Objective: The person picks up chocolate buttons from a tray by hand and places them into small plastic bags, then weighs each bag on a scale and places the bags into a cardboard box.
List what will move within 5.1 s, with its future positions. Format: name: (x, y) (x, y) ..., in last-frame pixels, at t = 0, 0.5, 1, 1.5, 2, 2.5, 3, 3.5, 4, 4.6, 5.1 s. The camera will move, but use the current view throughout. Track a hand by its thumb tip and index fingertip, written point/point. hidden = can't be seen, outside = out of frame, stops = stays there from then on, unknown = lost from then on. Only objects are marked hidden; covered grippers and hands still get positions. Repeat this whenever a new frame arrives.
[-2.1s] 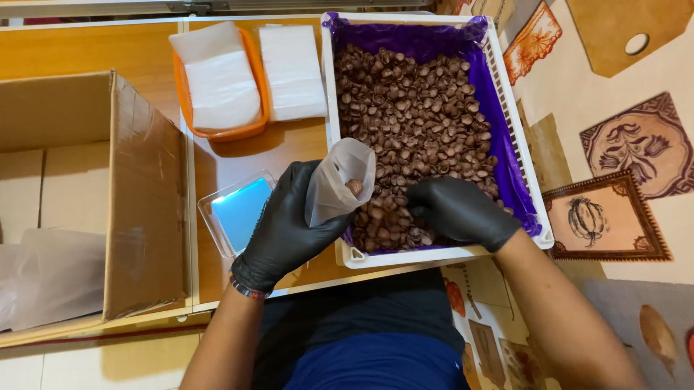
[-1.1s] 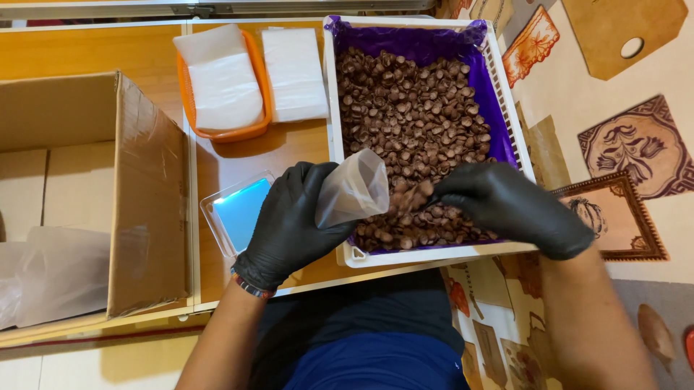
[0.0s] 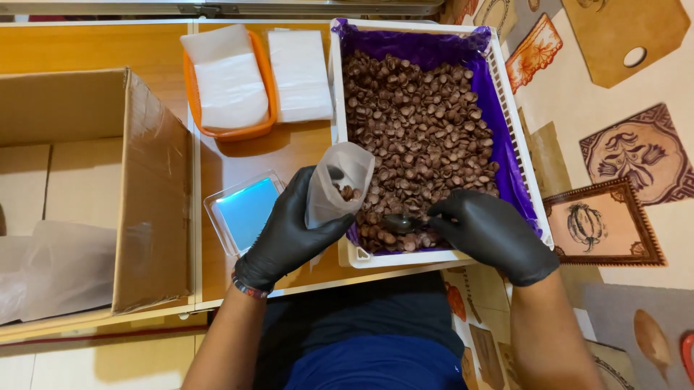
translucent plastic bag of chocolate buttons: (338, 186) (328, 231) (297, 190) (305, 192) (292, 219) (316, 225) (323, 236) (308, 213) (323, 219) (305, 231) (305, 215)
small black spoon: (421, 222) (413, 227) (398, 236) (398, 236) hidden hidden hidden (412, 225) (429, 92) hidden hidden
left hand: (352, 215)/(341, 170) (345, 257)/(361, 206) (259, 244)/(278, 181) (289, 242)/(284, 237) (268, 229)/(296, 212) (280, 231)/(284, 208) (279, 231)/(287, 215) (268, 226)/(283, 220) (284, 228)/(300, 207) (269, 226)/(289, 208) (272, 207)/(289, 187)
right hand: (431, 217)/(429, 213) (360, 234)/(357, 219) (318, 185)/(323, 174) (319, 161)/(319, 154) (339, 232)/(338, 221) (354, 252)/(364, 246) (363, 263)/(367, 254) (420, 234)/(414, 216) (423, 95)/(440, 112) (413, 81)/(406, 76) (405, 121)/(400, 123)

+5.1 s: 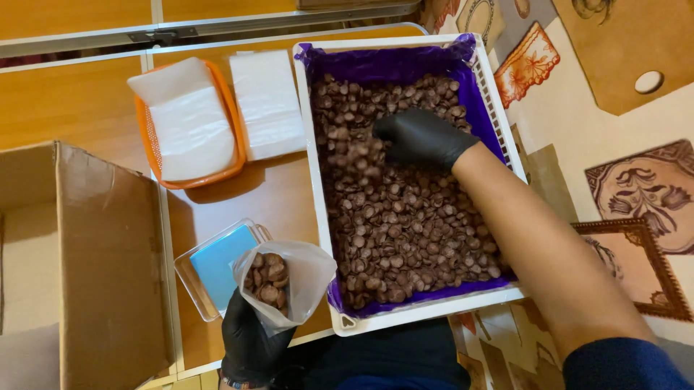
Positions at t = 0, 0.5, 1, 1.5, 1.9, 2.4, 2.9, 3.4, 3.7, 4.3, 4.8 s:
translucent plastic bag of chocolate buttons: (282, 282) (280, 287) (274, 288) (279, 286) (284, 289) (289, 288) (277, 277) (310, 268) (330, 266) (325, 263) (310, 258)
small black spoon: hidden hidden (365, 130) (393, 180) (421, 231) (455, 231) (442, 236) (428, 242) (437, 238) (472, 204) hidden
left hand: (242, 282)/(263, 248) (236, 282)/(258, 253) (234, 286)/(258, 257) (240, 291)/(261, 256) (242, 304)/(263, 263) (250, 302)/(267, 264) (235, 296)/(251, 261) (270, 284)/(278, 259) (296, 279)/(300, 250) (285, 281)/(290, 252) (280, 287)/(285, 256)
right hand: (389, 150)/(383, 152) (378, 96)/(364, 86) (388, 147)/(350, 131) (422, 215)/(378, 203) (450, 229)/(431, 215) (473, 233)/(439, 220) (414, 272)/(399, 254) (445, 248)/(427, 228) (466, 241)/(436, 219) (486, 214)/(484, 202) (414, 219)/(394, 222)

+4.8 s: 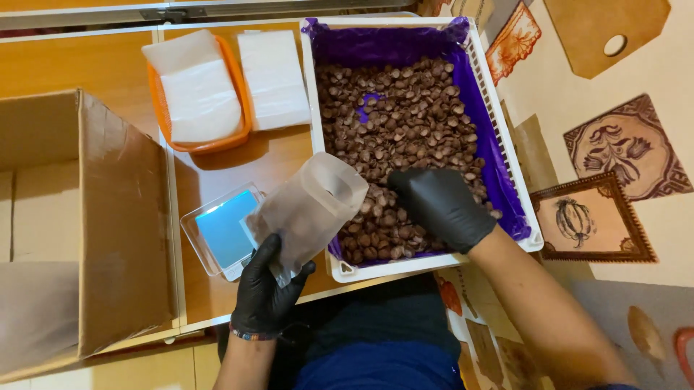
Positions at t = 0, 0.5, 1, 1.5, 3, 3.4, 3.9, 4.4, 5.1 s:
translucent plastic bag of chocolate buttons: (307, 214) (301, 217) (304, 218) (317, 218) (307, 218) (307, 217) (327, 224) (336, 241) (314, 234)
small black spoon: hidden hidden hidden (436, 176) hidden (402, 211) (402, 181) (392, 199) (374, 231)
left hand: (279, 239)/(283, 213) (270, 239)/(275, 216) (277, 238)/(279, 217) (285, 235)/(286, 207) (254, 229)/(279, 214) (256, 231)/(279, 215) (281, 230)/(302, 205) (281, 233)/(296, 217) (271, 240)/(296, 221)
right hand: (406, 183)/(387, 186) (406, 208)/(398, 206) (398, 213)/(387, 206) (447, 183)/(434, 166) (400, 230)/(380, 218) (409, 216)/(392, 209) (426, 195)/(409, 179) (399, 192)/(378, 192) (354, 258)/(346, 247)

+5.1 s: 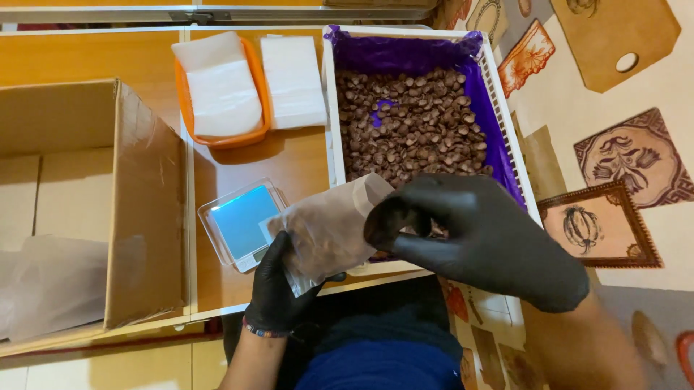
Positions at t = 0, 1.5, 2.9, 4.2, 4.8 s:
translucent plastic bag of chocolate buttons: (327, 230) (311, 230) (309, 217) (332, 209) (325, 214)
small black spoon: (397, 220) (441, 186) (394, 205) (443, 149) hidden
left hand: (288, 233)/(310, 217) (271, 241)/(288, 215) (269, 229)/(280, 208) (295, 219)/(307, 196) (287, 218)/(305, 211)
right hand: (378, 244)/(369, 235) (460, 213)/(430, 181) (397, 209)/(384, 194) (461, 163)/(459, 139) (415, 234)/(405, 225)

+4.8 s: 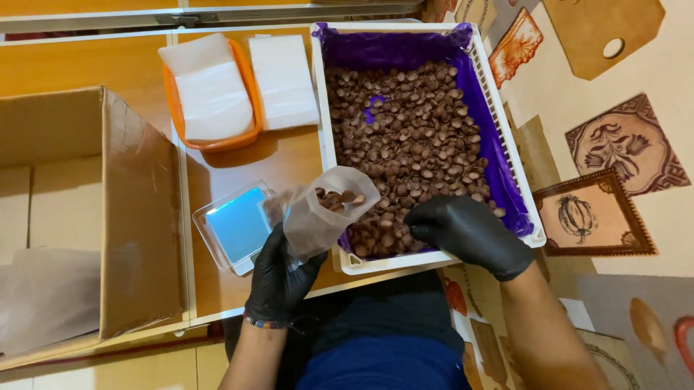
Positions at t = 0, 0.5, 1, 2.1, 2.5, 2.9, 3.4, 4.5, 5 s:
translucent plastic bag of chocolate buttons: (321, 213) (314, 210) (314, 213) (325, 212) (319, 224) (309, 245) (293, 260) (290, 251) (259, 259)
small black spoon: hidden hidden (402, 212) (430, 159) (424, 220) (414, 224) stops
left hand: (283, 219)/(301, 211) (276, 219)/(292, 207) (275, 225)/(292, 212) (293, 229)/(304, 209) (281, 233)/(302, 214) (275, 251)/(300, 232) (257, 263)/(283, 233) (254, 262)/(272, 232) (230, 264)/(269, 230)
right hand: (412, 230)/(402, 221) (391, 232)/(381, 225) (406, 217)/(392, 210) (441, 170)/(441, 146) (418, 217)/(420, 203) (361, 249)/(350, 238) (336, 276)/(328, 269) (319, 272)/(323, 263) (263, 230)/(269, 227)

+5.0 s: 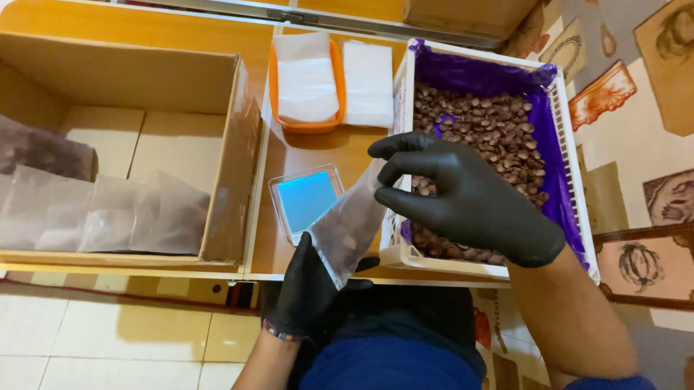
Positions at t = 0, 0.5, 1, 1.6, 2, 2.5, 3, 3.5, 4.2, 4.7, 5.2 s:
translucent plastic bag of chocolate buttons: (347, 227) (321, 182) (347, 178) (362, 205) (355, 255) (367, 273) (364, 249) (364, 241) (362, 238) (360, 235) (357, 235)
small black spoon: (476, 237) (476, 237) (476, 237) (476, 237) (476, 237) (480, 239) (485, 240) (483, 204) (471, 238) (459, 238) (450, 238)
left hand: (311, 229)/(346, 209) (285, 262)/(286, 256) (298, 252)/(293, 237) (318, 266)/(336, 267) (328, 254)/(356, 242) (328, 265)/(353, 257) (327, 243)/(347, 227) (329, 236)/(348, 220) (331, 232)/(349, 216) (327, 231)/(345, 215) (324, 232)/(343, 215)
right hand: (380, 196)/(380, 196) (340, 160)/(344, 162) (377, 163)/(380, 163) (391, 207)/(393, 207) (367, 288)/(372, 261) (439, 286)/(425, 256) (489, 243)/(486, 245) (485, 210)/(483, 206) (469, 243)/(460, 233) (462, 246)/(450, 232) (454, 243)/(446, 238)

